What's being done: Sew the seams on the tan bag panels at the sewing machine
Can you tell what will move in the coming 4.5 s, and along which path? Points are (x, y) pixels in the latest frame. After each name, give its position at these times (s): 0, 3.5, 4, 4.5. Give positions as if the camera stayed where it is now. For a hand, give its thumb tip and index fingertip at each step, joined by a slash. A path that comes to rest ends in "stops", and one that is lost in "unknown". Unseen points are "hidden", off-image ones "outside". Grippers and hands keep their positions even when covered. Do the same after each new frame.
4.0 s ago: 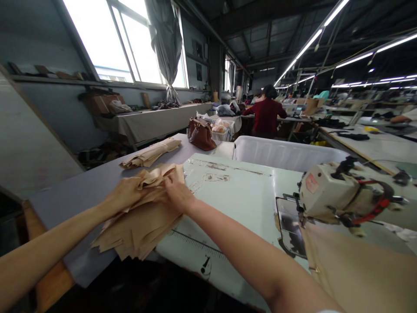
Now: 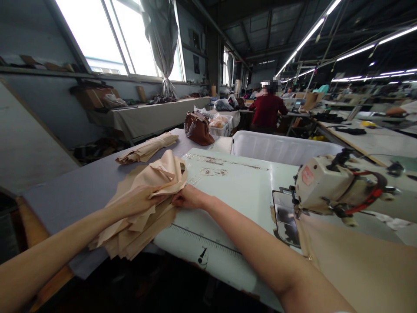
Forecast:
stack of tan fabric panels: (136, 226) (137, 223) (139, 208) (140, 224)
bunch of tan fabric panels: (151, 187) (143, 181) (142, 186) (141, 192)
left hand: (166, 196)/(168, 192) (155, 179)/(149, 181) unknown
right hand: (174, 204)/(173, 207) (159, 206)/(162, 199) (159, 222)/(163, 210) (181, 212)/(179, 211)

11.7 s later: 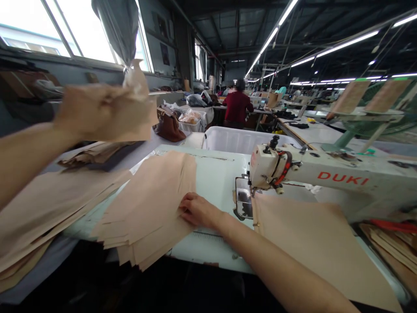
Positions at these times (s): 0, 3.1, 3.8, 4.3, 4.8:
stack of tan fabric panels: (153, 207) (162, 214) (155, 210) (155, 210) (150, 206)
small bunch of tan fabric panels: hidden (131, 191) (138, 184) (101, 193) (45, 207)
right hand: (183, 216)/(179, 211) (186, 216)/(185, 217) (180, 216)/(177, 208) (182, 215)/(176, 207) (186, 215)/(188, 216)

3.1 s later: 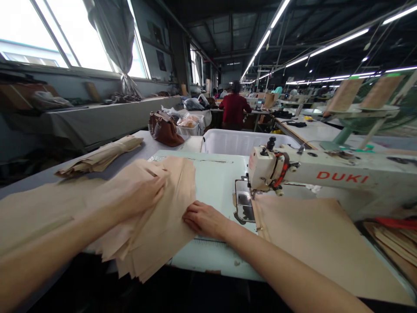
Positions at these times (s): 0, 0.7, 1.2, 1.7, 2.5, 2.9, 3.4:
stack of tan fabric panels: (160, 222) (152, 218) (152, 218) (147, 214) (148, 217) (148, 217) (150, 222)
small bunch of tan fabric panels: (127, 200) (134, 192) (96, 203) (38, 221) (38, 221) (38, 221) hidden
thin bunch of tan fabric panels: hidden hidden hidden hidden (113, 134) (90, 155) (32, 211)
left hand: (163, 183)/(165, 183) (151, 173)/(146, 177) unknown
right hand: (185, 221)/(185, 223) (179, 223)/(176, 213) (181, 220)/(175, 213) (186, 221)/(187, 221) (180, 239)/(179, 222) (180, 238)/(178, 223) (180, 215)/(177, 211)

